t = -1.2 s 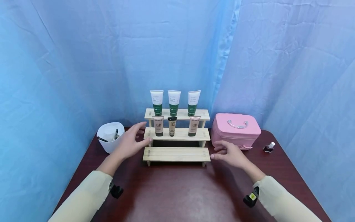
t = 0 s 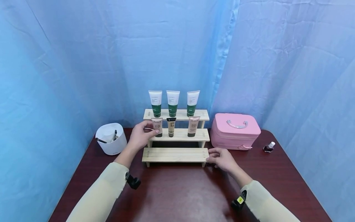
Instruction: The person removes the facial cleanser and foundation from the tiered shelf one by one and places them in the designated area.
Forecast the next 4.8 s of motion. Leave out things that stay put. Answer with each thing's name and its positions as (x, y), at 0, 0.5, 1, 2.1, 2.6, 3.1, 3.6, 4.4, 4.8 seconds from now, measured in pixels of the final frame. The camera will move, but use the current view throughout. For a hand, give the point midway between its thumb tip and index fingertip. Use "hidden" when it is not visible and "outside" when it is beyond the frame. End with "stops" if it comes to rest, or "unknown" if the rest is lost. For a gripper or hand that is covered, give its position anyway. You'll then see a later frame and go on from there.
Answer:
pink BB cream tube with black cap: (158, 127) (154, 130) (133, 145) (100, 168) (99, 170) (97, 171) stops
left hand: (161, 128) (157, 129) (137, 145) (102, 164) (100, 166) (98, 167) (95, 156) (145, 122) (165, 123)

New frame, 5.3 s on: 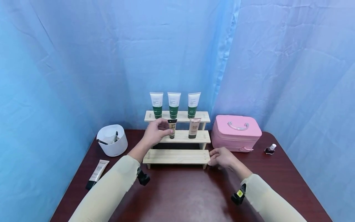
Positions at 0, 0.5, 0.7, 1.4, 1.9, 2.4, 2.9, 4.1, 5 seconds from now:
slim gold and black foundation tube: (172, 128) (171, 130) (164, 131) (128, 157) (116, 166) (114, 171) (113, 172) stops
left hand: (174, 128) (173, 127) (166, 128) (130, 151) (121, 161) (117, 164) (117, 166) (134, 155) (188, 129)

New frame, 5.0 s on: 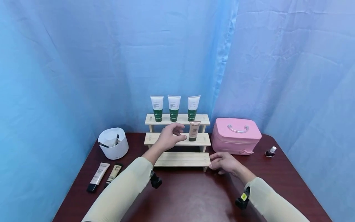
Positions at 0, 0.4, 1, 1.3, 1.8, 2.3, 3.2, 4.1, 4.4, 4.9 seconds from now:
pink BB cream tube with black cap: (194, 131) (194, 131) (194, 131) (193, 132) (178, 137) (141, 149) (130, 171) (130, 174) stops
left hand: (188, 131) (194, 130) (196, 130) (196, 130) (180, 135) (144, 146) (133, 167) (132, 170) (132, 171) (132, 165)

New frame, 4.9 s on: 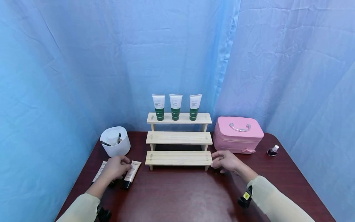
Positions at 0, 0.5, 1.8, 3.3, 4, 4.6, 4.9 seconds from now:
white and green facial cleanser tube: (159, 107) (159, 107) (159, 107) (141, 141) (126, 189) (121, 206) (121, 207)
left hand: (134, 163) (147, 129) (160, 109) (141, 141) (128, 183) (123, 202) (123, 204)

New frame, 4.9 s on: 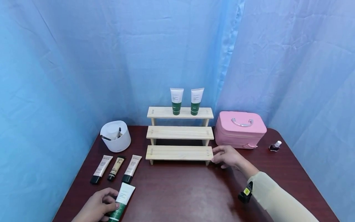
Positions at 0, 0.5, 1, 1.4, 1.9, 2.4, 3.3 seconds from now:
left hand: (124, 199) (121, 200) (120, 200) (119, 200) (123, 168) (153, 117) (175, 100)

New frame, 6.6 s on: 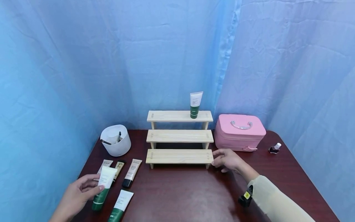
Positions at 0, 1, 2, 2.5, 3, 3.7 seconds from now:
white and green facial cleanser tube: (104, 187) (101, 208) (102, 209) (104, 208) (104, 208) hidden
left hand: (107, 179) (104, 205) (104, 205) (111, 184) (155, 136) (187, 105)

